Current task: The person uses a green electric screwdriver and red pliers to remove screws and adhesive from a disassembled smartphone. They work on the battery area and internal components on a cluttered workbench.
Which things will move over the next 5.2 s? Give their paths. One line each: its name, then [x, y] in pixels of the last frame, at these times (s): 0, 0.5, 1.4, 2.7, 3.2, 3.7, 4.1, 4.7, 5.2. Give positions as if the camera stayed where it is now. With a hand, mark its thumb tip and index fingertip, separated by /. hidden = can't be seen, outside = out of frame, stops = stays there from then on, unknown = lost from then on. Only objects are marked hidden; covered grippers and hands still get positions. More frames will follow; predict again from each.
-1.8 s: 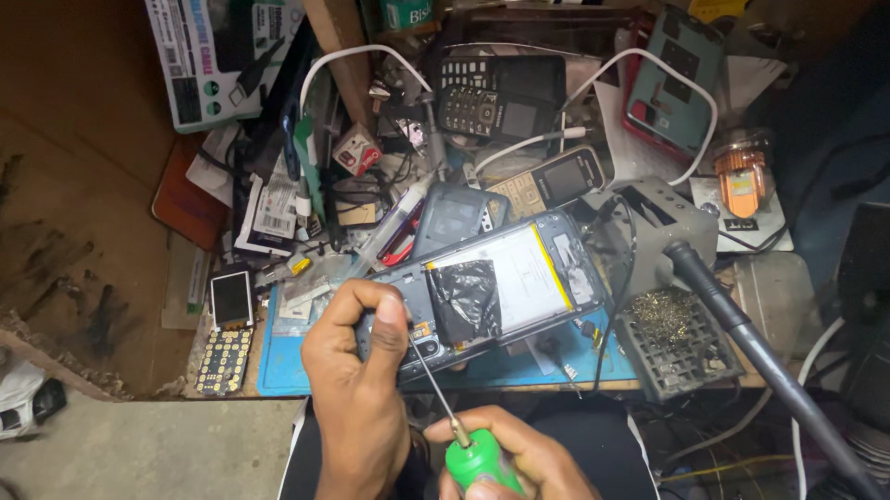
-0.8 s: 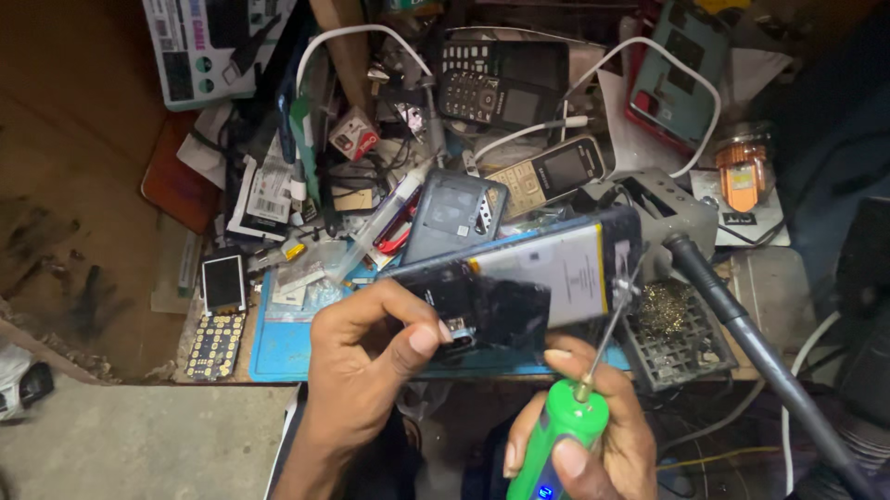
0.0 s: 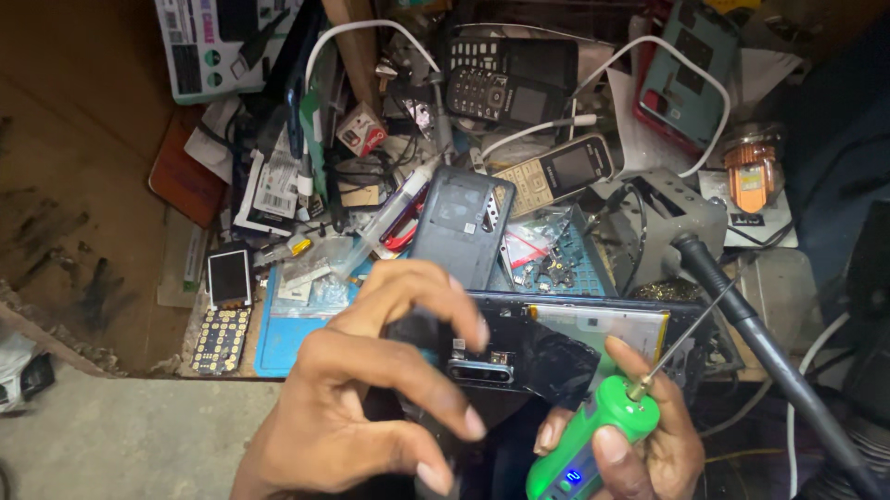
opened smartphone with exposed battery: [545, 347] [556, 349] [396, 250] [397, 260] stops
green electric screwdriver: [592, 443] [590, 443] [528, 441] stops
left hand: [441, 488]/[455, 430] [488, 364]/[478, 262] [324, 262]/[325, 241] [325, 267]/[328, 243] [326, 268]/[329, 244] [322, 269]/[326, 245] [324, 267]/[326, 245] [330, 268]/[332, 246] [321, 267]/[324, 246]
right hand: [606, 435]/[614, 350] [626, 441]/[617, 348] [524, 418]/[507, 364] [529, 410]/[496, 368] stops

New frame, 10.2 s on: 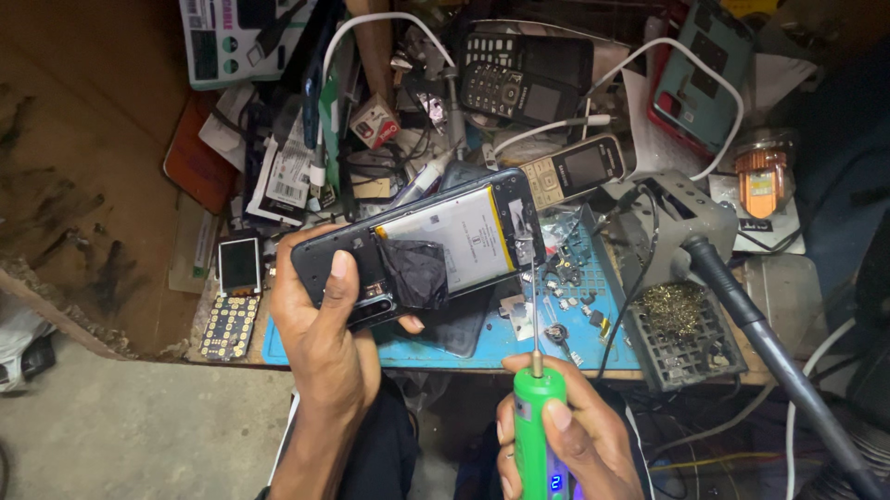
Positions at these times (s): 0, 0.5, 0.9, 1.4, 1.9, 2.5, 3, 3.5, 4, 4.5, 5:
green electric screwdriver: [542, 435] [565, 431] [537, 437] stops
right hand: [561, 409]/[514, 367] [603, 413]/[546, 356] [544, 410]/[507, 370] [548, 410]/[509, 365] [545, 405]/[509, 364] [547, 401]/[508, 362] [543, 403]/[510, 363] [537, 405]/[513, 358] stops

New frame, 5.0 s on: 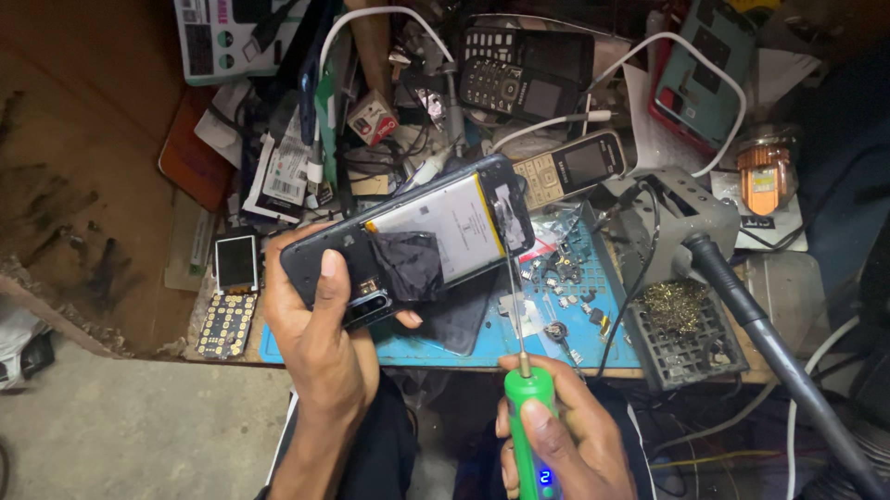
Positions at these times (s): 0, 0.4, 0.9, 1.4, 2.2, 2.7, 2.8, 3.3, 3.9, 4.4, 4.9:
opened smartphone with exposed battery: [406, 243] [412, 250] [412, 251] [414, 254] [416, 264] [345, 305] [349, 316] [365, 330] [350, 305] [355, 317] [346, 321]
green electric screwdriver: [534, 433] [534, 431] [535, 431] [536, 431] [568, 422] [536, 448] [536, 446] [563, 277] [593, 170] [583, 182] [534, 184]
left hand: [328, 255]/[329, 230] [338, 257]/[338, 234] [337, 259]/[337, 234] [342, 259]/[339, 233] [345, 264]/[343, 241] [265, 324]/[269, 299] [270, 333]/[271, 306] [288, 337]/[291, 312] [265, 323]/[269, 296] [266, 325]/[277, 300] [258, 327]/[271, 302]
right hand: [533, 411]/[508, 362] [532, 403]/[507, 358] [535, 400]/[510, 356] [535, 400]/[510, 356] [536, 405]/[542, 337] [517, 428]/[529, 350] [519, 423]/[539, 338] [531, 264]/[634, 146] [576, 122]/[677, 24] [555, 168]/[654, 48] [499, 145]/[561, 56]

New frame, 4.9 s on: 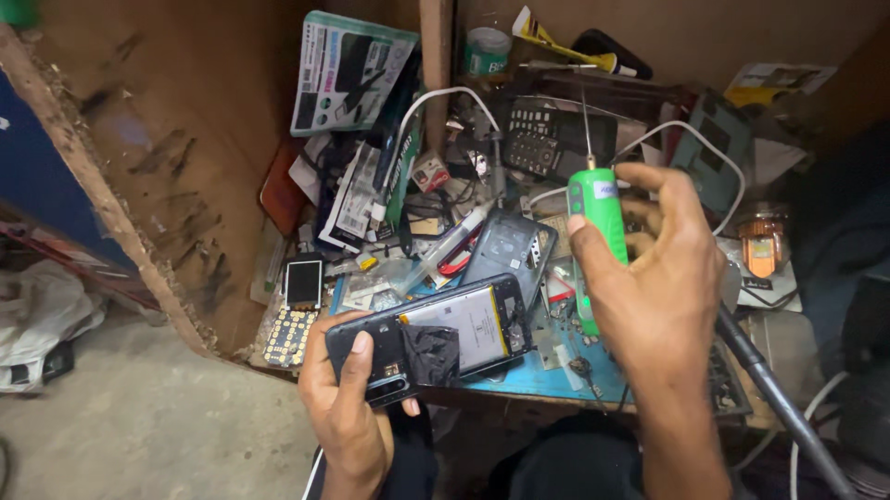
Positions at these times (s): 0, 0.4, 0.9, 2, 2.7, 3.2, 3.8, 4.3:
opened smartphone with exposed battery: [427, 342] [407, 331] [385, 323] [396, 312] [405, 326] [438, 378] [445, 378] [447, 381]
green electric screwdriver: [598, 250] [580, 397] [617, 481] [544, 455] [597, 492] [597, 452] [391, 340] [331, 265]
left hand: [360, 338]/[367, 319] [338, 338]/[344, 320] [312, 341]/[320, 322] [320, 337]/[330, 317] [330, 344]/[341, 326] [364, 372]/[371, 356] [371, 378]/[383, 363] [375, 377]/[361, 343]
right hand: [576, 220]/[626, 166] [562, 394]/[595, 339] outside/[644, 442] [544, 489]/[536, 430] outside/[605, 465] [627, 486]/[625, 405] [374, 426]/[361, 320] [325, 344]/[303, 264]

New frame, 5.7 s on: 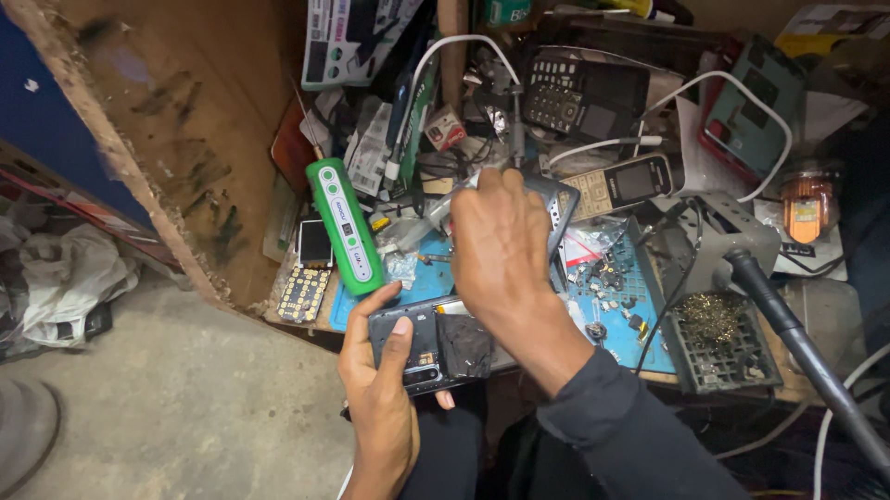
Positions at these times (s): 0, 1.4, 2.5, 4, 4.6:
red-handled snips: hidden [598, 389] [602, 402] [598, 392] [626, 393]
right hand: [472, 229]/[470, 223] [589, 401]/[631, 422] [590, 407]/[606, 376] [580, 386]/[589, 361] [606, 402]/[623, 373]

